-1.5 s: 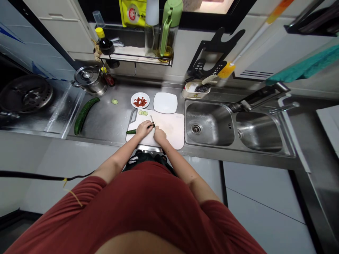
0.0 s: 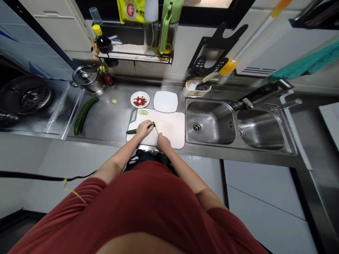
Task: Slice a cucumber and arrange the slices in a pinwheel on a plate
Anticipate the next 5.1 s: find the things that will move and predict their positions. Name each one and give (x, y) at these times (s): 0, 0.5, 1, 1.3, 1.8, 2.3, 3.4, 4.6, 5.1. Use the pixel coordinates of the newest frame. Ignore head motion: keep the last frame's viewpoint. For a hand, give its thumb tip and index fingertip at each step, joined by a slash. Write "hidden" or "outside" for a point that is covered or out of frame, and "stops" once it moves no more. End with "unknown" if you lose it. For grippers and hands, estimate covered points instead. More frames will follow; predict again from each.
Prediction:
kitchen knife with black handle: (158, 133) (155, 128) (158, 132) (159, 134) (161, 136) (169, 131) (169, 133) (171, 132) (171, 130)
thin cucumber slice: hidden hidden hidden hidden hidden (162, 124) hidden (149, 113) (148, 113)
left hand: (153, 126)/(154, 124) (153, 126)/(154, 125) (153, 126)/(154, 125) (153, 126)/(154, 124) (153, 126)/(154, 124) (150, 120)/(151, 118) unknown
right hand: (161, 140)/(159, 138) (158, 135)/(157, 132) (160, 139)/(159, 136) (162, 142)/(160, 139) (165, 142)/(164, 140) (173, 136)/(171, 130) (174, 139)/(171, 133) (175, 138)/(174, 133) (173, 136)/(173, 136)

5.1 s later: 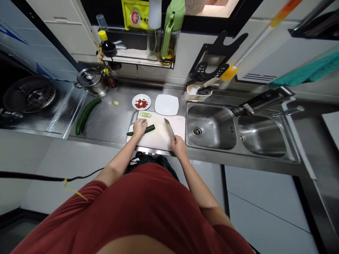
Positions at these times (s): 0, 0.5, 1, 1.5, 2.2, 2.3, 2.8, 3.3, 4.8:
kitchen knife with black handle: (171, 133) (162, 132) (159, 132) stops
left hand: (146, 122)/(147, 120) (152, 127)/(153, 126) stops
right hand: (173, 138)/(173, 138) (164, 136)/(164, 137) (161, 136)/(161, 135) stops

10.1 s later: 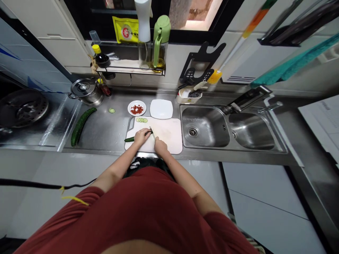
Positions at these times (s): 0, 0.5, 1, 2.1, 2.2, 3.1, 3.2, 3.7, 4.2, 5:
kitchen knife with black handle: (154, 136) (156, 140) (158, 143) (168, 135) (168, 136) (168, 140) (168, 140) (169, 139) (171, 135) (163, 134)
thin cucumber slice: hidden hidden hidden (157, 129) (156, 131) (148, 121) stops
left hand: (150, 133)/(151, 131) (150, 133)/(152, 131) (150, 133)/(151, 130) (157, 131)/(156, 128) (156, 131)/(156, 129) (145, 122)/(146, 119) (145, 121)/(147, 119) (145, 121)/(146, 120) (135, 121)/(134, 120) (148, 132)/(149, 130)
right hand: (158, 145)/(156, 141) (160, 148)/(158, 145) (163, 150)/(162, 147) (173, 138)/(169, 132) (173, 139)/(168, 133) (175, 145)/(172, 138) (175, 145)/(172, 138) (175, 144)/(173, 138) (174, 140)/(173, 137) (164, 137)/(164, 138)

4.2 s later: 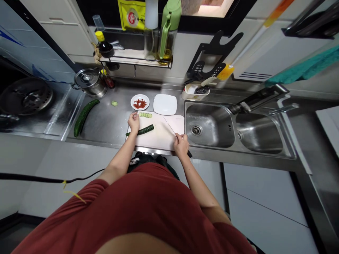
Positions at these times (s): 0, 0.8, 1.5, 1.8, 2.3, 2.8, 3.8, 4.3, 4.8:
kitchen knife with black handle: (173, 132) (165, 130) (158, 130) (157, 131) stops
left hand: (137, 116)/(137, 114) (150, 127)/(151, 126) stops
right hand: (176, 137)/(175, 134) (166, 133)/(166, 134) (160, 136)/(160, 135) (160, 137)/(160, 136) (162, 141)/(160, 139) stops

